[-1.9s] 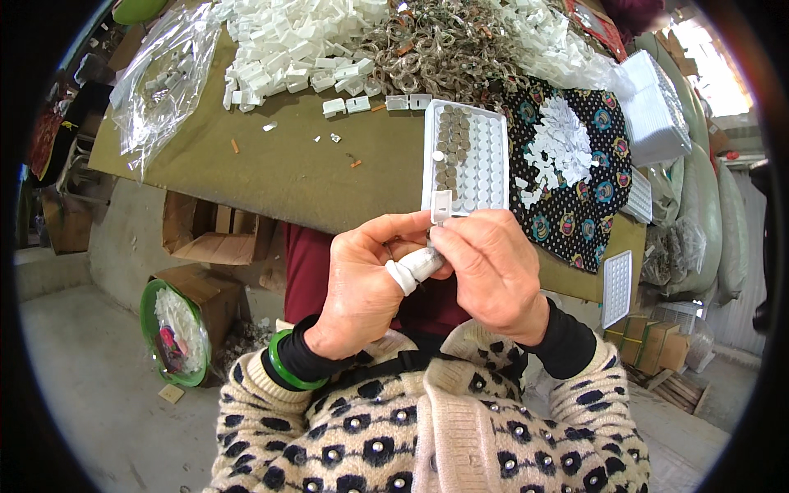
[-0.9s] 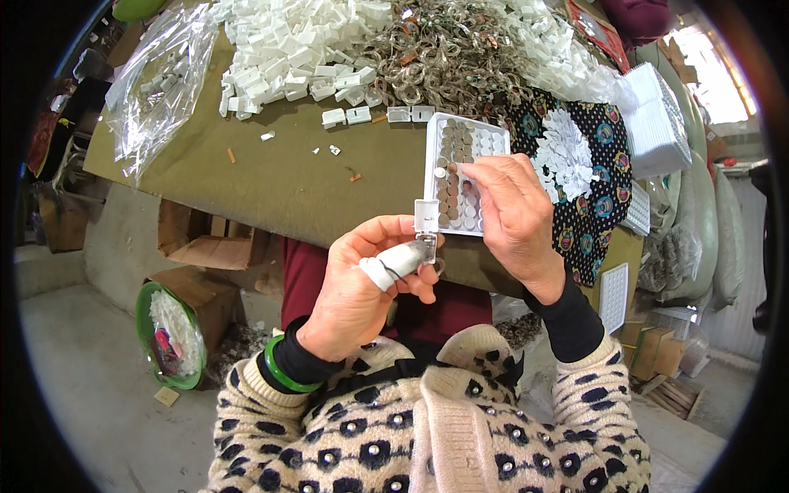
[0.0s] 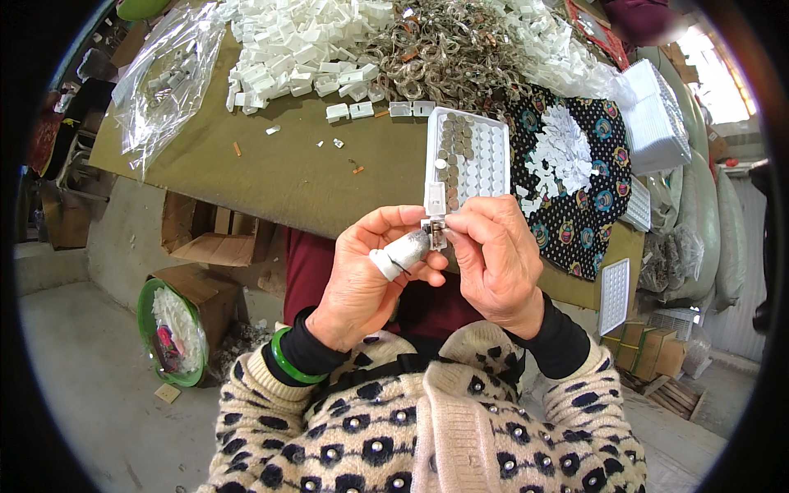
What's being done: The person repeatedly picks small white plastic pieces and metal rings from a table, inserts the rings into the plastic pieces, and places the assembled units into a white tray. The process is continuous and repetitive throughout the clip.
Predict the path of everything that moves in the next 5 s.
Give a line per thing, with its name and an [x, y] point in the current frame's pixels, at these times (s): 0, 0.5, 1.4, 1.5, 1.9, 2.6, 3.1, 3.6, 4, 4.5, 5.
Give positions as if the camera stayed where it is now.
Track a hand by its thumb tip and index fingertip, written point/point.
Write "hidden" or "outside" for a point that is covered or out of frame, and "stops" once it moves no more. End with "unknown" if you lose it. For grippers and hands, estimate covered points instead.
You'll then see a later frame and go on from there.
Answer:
white hinged plastic case: [435, 216] [447, 239] [443, 252] [440, 253] [442, 259] [413, 229] [454, 276] [458, 273] [459, 271] [459, 266] [457, 273]
small white plastic tab: hidden hidden hidden hidden hidden hidden hidden hidden hidden [542, 212] [473, 265]
left hand: [410, 235]/[421, 211] [424, 254]/[426, 237] [422, 258]/[425, 242] [421, 257]/[424, 241] [421, 255]/[428, 240] [384, 229]/[398, 215] [445, 275]/[444, 261] [449, 274]/[446, 258] [448, 269]/[447, 256] [441, 262]/[447, 249] [423, 264]/[448, 246]
right hand: [449, 231]/[456, 216] [451, 246]/[455, 222] [455, 237]/[457, 235] [455, 239]/[456, 236] [427, 271]/[429, 235] [478, 228]/[476, 196] [532, 198]/[535, 190] [559, 220]/[555, 210] [528, 215]/[532, 206] [550, 211]/[549, 213] [483, 266]/[489, 261]

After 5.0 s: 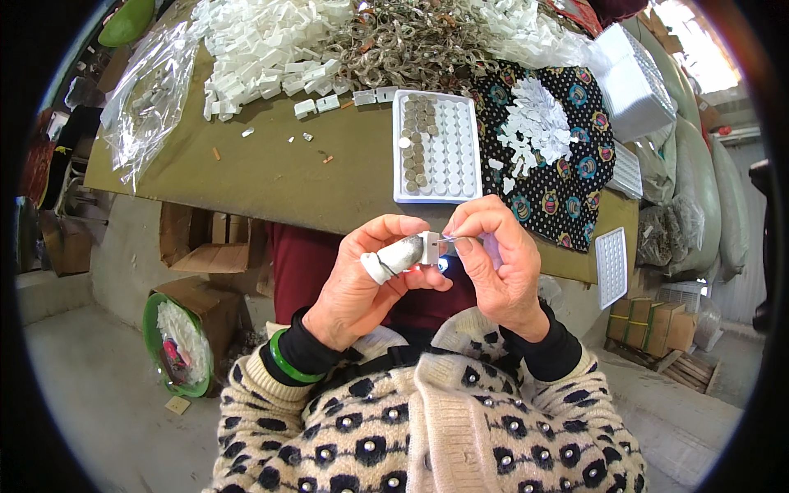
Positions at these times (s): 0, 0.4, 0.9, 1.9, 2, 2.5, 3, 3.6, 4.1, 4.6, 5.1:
white hinged plastic case: [429, 248] [428, 251] [412, 238] hidden hidden hidden [365, 224] [363, 234] [369, 249] [376, 267] [376, 271]
coiled wire ring with orange tag: hidden hidden hidden [482, 59] [458, 66] [424, 142] [409, 206] [410, 216] [408, 223] [409, 229] [407, 238]
left hand: [389, 240]/[420, 224] [401, 241]/[419, 229] [394, 232]/[404, 215] [368, 188]/[389, 182] [375, 182]/[400, 177] [368, 174]/[388, 159] [395, 223]/[393, 191] [398, 229]/[396, 206] [371, 224]/[386, 216] [369, 228]/[389, 229] [374, 236]/[389, 243]
right hand: [457, 240]/[462, 233] [446, 245]/[448, 241] [451, 205]/[453, 194] [495, 28]/[490, 37] [479, 39]/[473, 49] [468, 131]/[458, 117] [420, 206]/[417, 193] [421, 211]/[419, 208] [413, 228]/[413, 216] [420, 231]/[416, 221] [417, 241]/[418, 232]

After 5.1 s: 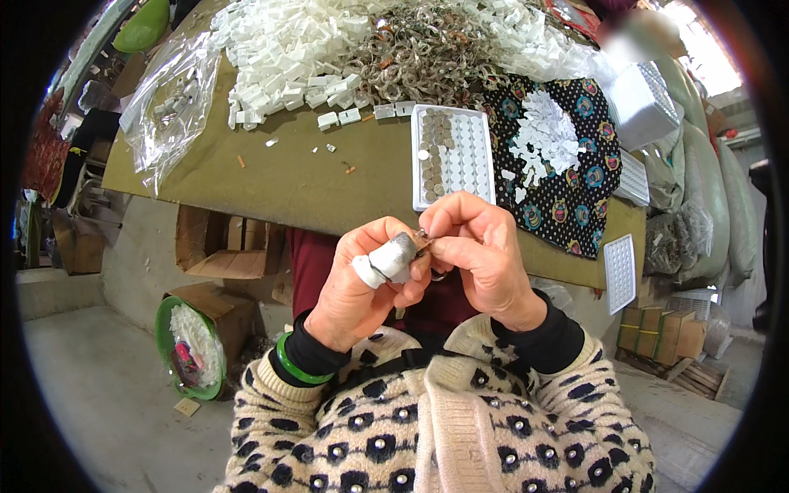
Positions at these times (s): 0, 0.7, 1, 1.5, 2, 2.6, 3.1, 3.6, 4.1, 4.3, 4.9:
white hinged plastic case: [397, 273] [397, 279] hidden hidden hidden [390, 222] [380, 222] hidden hidden hidden hidden
white hinged plastic case: [339, 118] [339, 118] [339, 118] [351, 131] [401, 176] [420, 203] [406, 200] [400, 207] [398, 210] [390, 205] [414, 226]
coiled wire ring with orange tag: [427, 243] [429, 253] [424, 243] [436, 240] [434, 193] [439, 223] [434, 230] [429, 237] [423, 244] [416, 238] hidden
left hand: [397, 241]/[409, 247] [388, 236]/[401, 251] [393, 231]/[405, 237] [327, 147]/[340, 131] [374, 190]/[399, 170] [410, 234]/[406, 197] [409, 224]/[398, 203] [396, 223]/[396, 205] [386, 223]/[399, 207] [384, 215]/[390, 191] [412, 249]/[406, 226]
right hand: [435, 247]/[437, 238] [448, 256]/[446, 252] [430, 252]/[432, 239] [438, 234]/[433, 225] [450, 194]/[449, 188] [451, 220]/[451, 220] [440, 232]/[433, 221] [436, 228]/[436, 220] [432, 228]/[438, 221] [429, 230]/[429, 223] [422, 242]/[412, 224]

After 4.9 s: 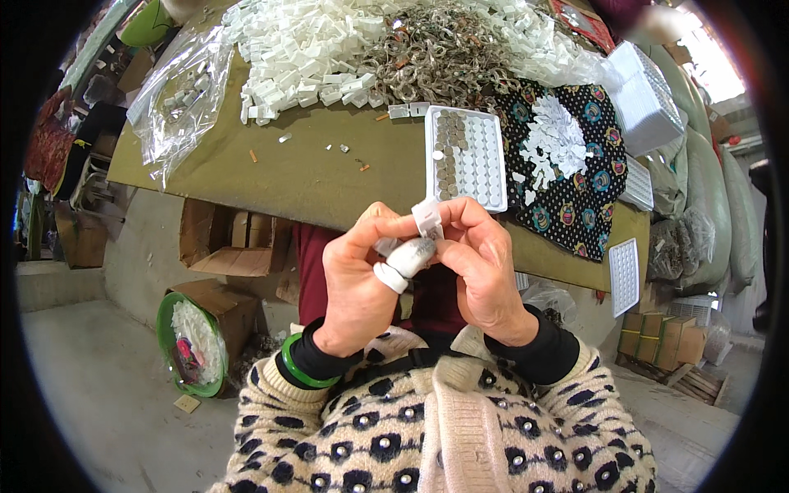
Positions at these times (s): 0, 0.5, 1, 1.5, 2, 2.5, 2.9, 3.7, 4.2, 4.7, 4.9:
white hinged plastic case: hidden hidden hidden hidden [381, 205] [378, 211] [385, 214] [388, 214] [393, 217] [397, 222] [401, 224]
white hinged plastic case: [429, 224] [455, 244] [410, 206] [415, 183] [401, 172] [405, 167] [414, 173] [411, 174] [415, 177] [424, 185] [429, 190]
silver button battery: hidden hidden hidden hidden hidden hidden [477, 162] [463, 190] [449, 202] [430, 207] [434, 211]
left hand: [427, 247]/[422, 224] [442, 264]/[445, 240] [415, 232]/[421, 215] [418, 214]/[415, 206] [397, 204]/[404, 185] [403, 205]/[404, 175] [411, 210]/[412, 181] [416, 212]/[416, 184] [422, 213]/[423, 186] [434, 222]/[430, 190] [436, 226]/[433, 194]
right hand: [436, 240]/[426, 222] [443, 253]/[435, 237] [470, 119]/[472, 113] [468, 127]/[465, 120] [476, 132]/[475, 126] [471, 150]/[469, 140] [484, 166]/[485, 153] [467, 198]/[468, 185] [457, 206]/[459, 192] [456, 212]/[447, 193] [462, 214]/[450, 191]

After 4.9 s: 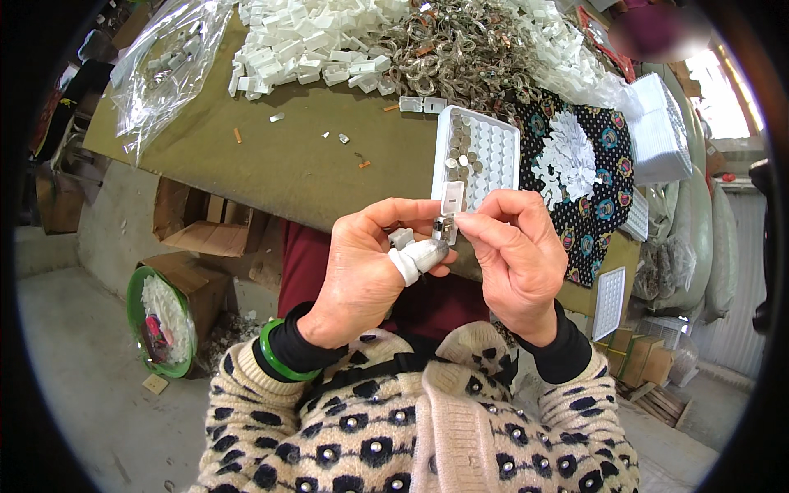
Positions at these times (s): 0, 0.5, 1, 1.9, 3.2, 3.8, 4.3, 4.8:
white hinged plastic case: [449, 214] [450, 216] [441, 214] [442, 206] [456, 236] [452, 253] [447, 257] [438, 249]
coiled wire ring with orange tag: hidden hidden hidden [427, 278] [423, 301] [427, 306] [428, 300] [429, 294]
left hand: [442, 245]/[441, 207] [442, 246]/[442, 210] [434, 241]/[434, 216] [414, 221]/[430, 195] [430, 246]/[439, 230] [425, 247]/[430, 229] [442, 251]/[433, 248] [426, 249]/[428, 230]
right hand: [471, 234]/[466, 212] [460, 233]/[463, 218] [459, 230]/[461, 218] [463, 223]/[470, 207] [471, 221]/[468, 193] [452, 255]/[452, 238] [435, 265]/[446, 231] [549, 225]/[555, 216]

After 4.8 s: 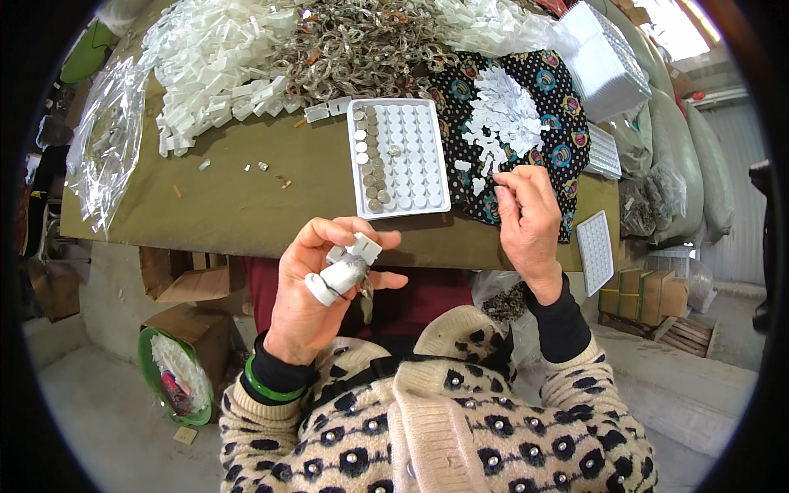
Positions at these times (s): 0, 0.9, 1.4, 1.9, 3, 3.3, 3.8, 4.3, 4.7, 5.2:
white hinged plastic case: [337, 254] [347, 260] [346, 267] hidden hidden hidden hidden hidden hidden hidden
white hinged plastic case: [365, 249] [385, 259] [387, 266] [386, 266] [384, 284] [349, 267] [328, 269] [328, 267] hidden hidden
coiled wire ring with orange tag: [366, 296] [369, 306] [362, 317] hidden [370, 328] [357, 307] [350, 295] [348, 310] [345, 312] [348, 329]
coiled wire ring with orange tag: hidden hidden hidden hidden hidden hidden [456, 73] [469, 86] [364, 226] [385, 244]
small white plastic tab: hidden [486, 190] [421, 247] [397, 262] hidden hidden hidden hidden hidden hidden
left hand: [352, 252]/[349, 233] [364, 261]/[379, 237] [362, 265]/[381, 242] [359, 259]/[379, 239] [372, 272]/[371, 267] [341, 257]/[357, 241] [331, 214]/[345, 205] [332, 207]/[354, 195] [339, 216]/[353, 199] [359, 257]/[362, 230]
right hand: [499, 189]/[501, 179] [488, 193]/[493, 188] [427, 252]/[424, 244] [410, 260]/[398, 252] [431, 190]/[433, 188] [442, 101]/[429, 90] [469, 56]/[467, 52] [476, 79]/[475, 72] [418, 262]/[396, 274] [392, 242]/[390, 228]

